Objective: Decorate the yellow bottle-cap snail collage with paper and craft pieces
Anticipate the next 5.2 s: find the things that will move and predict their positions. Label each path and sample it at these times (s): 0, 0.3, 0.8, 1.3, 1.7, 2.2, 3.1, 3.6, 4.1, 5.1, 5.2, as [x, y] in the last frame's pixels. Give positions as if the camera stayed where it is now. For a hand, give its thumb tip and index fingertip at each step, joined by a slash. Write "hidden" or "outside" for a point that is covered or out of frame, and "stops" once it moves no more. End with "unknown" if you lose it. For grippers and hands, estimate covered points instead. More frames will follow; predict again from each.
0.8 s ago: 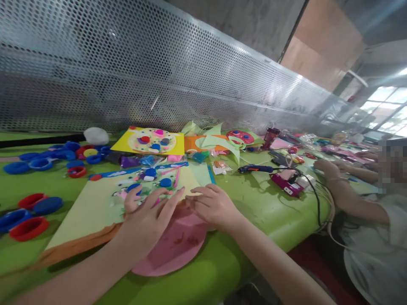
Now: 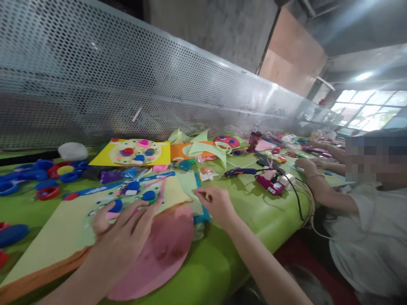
pale yellow bottle-cap snail collage with brown border: [115, 214] [118, 214] [125, 214] [122, 215] [126, 219] [120, 220] [117, 219] [117, 222] [116, 221] [121, 219] [122, 220]
right hand: [197, 194]/[192, 195] [190, 199]/[190, 200] [188, 212]/[188, 198] [193, 218]/[190, 197] [202, 208]/[198, 184] [192, 219]/[180, 212] [195, 276]/[187, 241] [196, 225]/[182, 216] [181, 216]/[183, 225] [201, 210]/[199, 215] [204, 206]/[200, 210]

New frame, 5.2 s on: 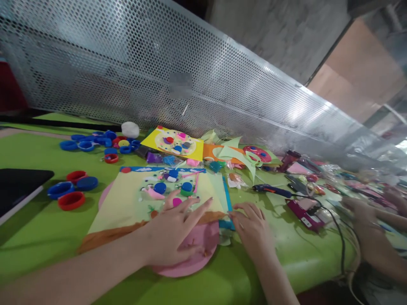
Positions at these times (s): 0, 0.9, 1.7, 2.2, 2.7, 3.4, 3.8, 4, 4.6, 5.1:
pale yellow bottle-cap snail collage with brown border: [162, 198] [171, 199] [195, 196] [192, 200] stops
round pink paper with brown smears: [193, 247] [193, 247] [193, 247] [218, 237] [188, 267] stops
left hand: [199, 245]/[211, 201] [133, 205]/[138, 175] [192, 255]/[200, 208] [194, 266]/[224, 252] [149, 251]/[177, 212] [184, 214]/[181, 185] [184, 216]/[182, 187] [184, 215]/[182, 188] [186, 222]/[181, 187] [187, 223]/[182, 186]
right hand: [235, 212]/[229, 214] [229, 213]/[225, 200] [238, 195]/[234, 190] [226, 191]/[220, 182] [229, 196]/[219, 185] [185, 270]/[163, 251] [192, 259]/[173, 233] [202, 260]/[182, 227] [208, 245]/[192, 217] [216, 242]/[201, 211]

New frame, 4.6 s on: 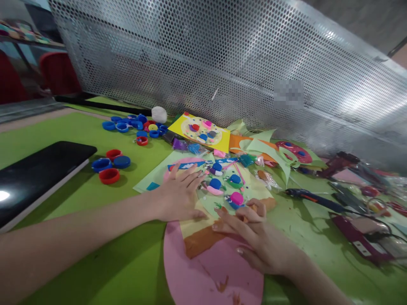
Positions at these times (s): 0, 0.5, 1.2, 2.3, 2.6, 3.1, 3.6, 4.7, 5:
right hand: [233, 247]/[217, 212] [244, 246]/[229, 209] [231, 265]/[219, 214] [231, 276]/[216, 217] [234, 267]/[218, 219] [243, 258]/[230, 212] [242, 259]/[227, 218] outside/[188, 239] outside/[185, 235]

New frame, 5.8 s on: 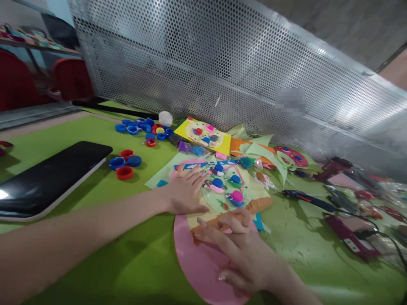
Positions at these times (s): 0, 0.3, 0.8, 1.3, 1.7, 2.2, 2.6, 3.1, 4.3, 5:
left hand: [214, 210]/[209, 175] [207, 219]/[207, 178] [200, 235]/[197, 182] [198, 237]/[198, 184] [195, 237]/[197, 183] [200, 240]/[198, 182] [199, 238]/[197, 182] [193, 229]/[196, 183] [194, 228]/[196, 181] [196, 231]/[197, 181]
right hand: [216, 286]/[197, 229] [209, 295]/[194, 232] [230, 266]/[215, 206] [215, 260]/[204, 212] [228, 248]/[219, 204] [244, 248]/[236, 203] [285, 224]/[289, 191] [247, 252]/[235, 206] [256, 251]/[242, 201] [253, 248]/[245, 203]

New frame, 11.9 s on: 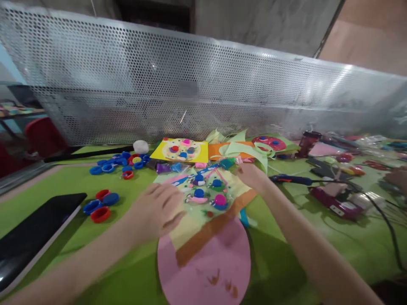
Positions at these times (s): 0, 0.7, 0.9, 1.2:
pale yellow bottle-cap snail collage with brown border: [202, 203] [203, 212] [201, 209] [189, 197]
left hand: [178, 198]/[173, 190] [172, 200]/[168, 191] [169, 192]/[165, 182] [151, 173]/[141, 165]
right hand: [234, 170]/[236, 166] [235, 179]/[236, 175] [235, 176]/[236, 175] [235, 174]/[233, 176]

